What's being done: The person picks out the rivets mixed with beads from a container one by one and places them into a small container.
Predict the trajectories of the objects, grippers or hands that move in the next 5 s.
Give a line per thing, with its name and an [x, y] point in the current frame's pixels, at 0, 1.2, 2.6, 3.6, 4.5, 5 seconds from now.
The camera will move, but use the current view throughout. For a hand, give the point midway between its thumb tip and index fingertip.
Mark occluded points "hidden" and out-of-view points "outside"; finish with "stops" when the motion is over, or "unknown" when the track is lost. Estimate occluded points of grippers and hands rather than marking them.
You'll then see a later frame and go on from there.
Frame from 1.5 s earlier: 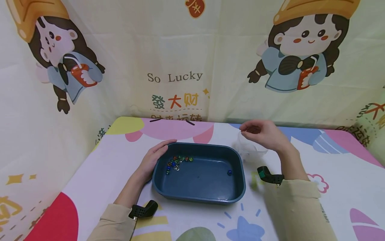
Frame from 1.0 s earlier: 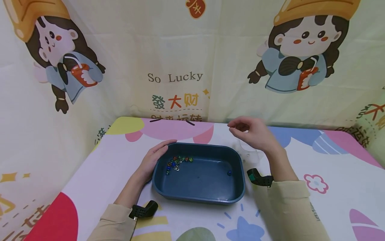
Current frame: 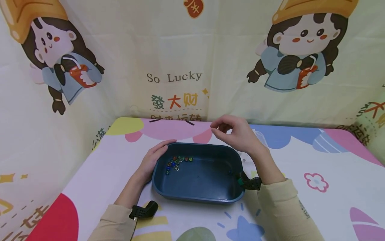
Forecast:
small silver rivet: [175, 168] [175, 168] hidden hidden [177, 165] [178, 161]
right hand: [212, 131] [191, 142] [177, 165] [177, 173] [179, 172] [181, 165]

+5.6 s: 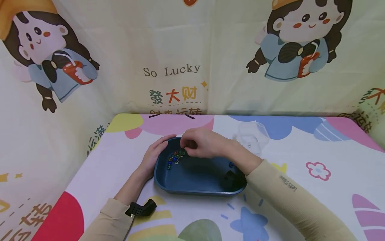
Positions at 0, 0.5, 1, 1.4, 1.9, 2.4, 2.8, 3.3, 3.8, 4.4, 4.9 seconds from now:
small silver rivet: [183, 147] [196, 134] [210, 128] [225, 123] [237, 125] [245, 126] [249, 127] hidden hidden hidden hidden
right hand: [184, 150] [197, 137] [211, 130] [226, 126] [238, 127] [247, 128] [251, 129] [254, 127] [252, 127] [244, 120] [233, 121]

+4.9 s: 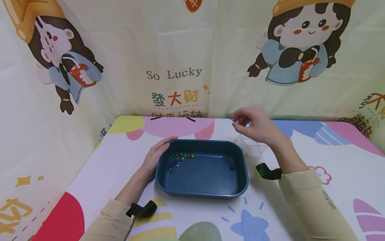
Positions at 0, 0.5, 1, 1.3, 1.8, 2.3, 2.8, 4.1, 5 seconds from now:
right hand: [234, 124] [222, 126] [216, 125] [208, 128] [195, 137] [189, 145] [187, 149] [178, 164] [179, 169]

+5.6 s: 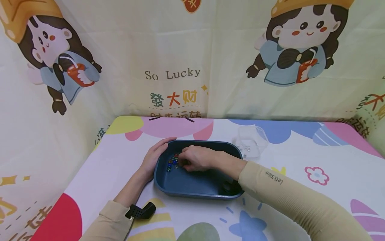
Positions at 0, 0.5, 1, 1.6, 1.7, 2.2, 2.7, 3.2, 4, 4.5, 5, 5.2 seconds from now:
small silver rivet: [179, 162] [180, 161] [180, 162] [181, 161] [181, 161] [182, 158] [184, 152] [188, 146] [195, 135] [202, 131] [214, 128] [218, 128]
right hand: [181, 169] [182, 169] [182, 167] [183, 167] [183, 166] [183, 160] [185, 154] [188, 147] [195, 137] [202, 133] [215, 130] [220, 130]

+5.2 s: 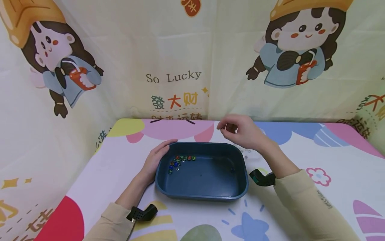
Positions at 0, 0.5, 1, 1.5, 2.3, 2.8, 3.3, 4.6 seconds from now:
small silver rivet: [219, 129] [228, 131] [238, 134] [247, 135] hidden hidden hidden hidden
right hand: [221, 131] [231, 133] [240, 136] [249, 137] [250, 136] [246, 133] [239, 131] [220, 128]

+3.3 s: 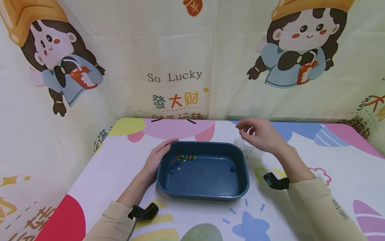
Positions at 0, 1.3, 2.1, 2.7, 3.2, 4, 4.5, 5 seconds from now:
right hand: [240, 131] [222, 127] [207, 129] [195, 139] [191, 146] [186, 158] [184, 162] [183, 163]

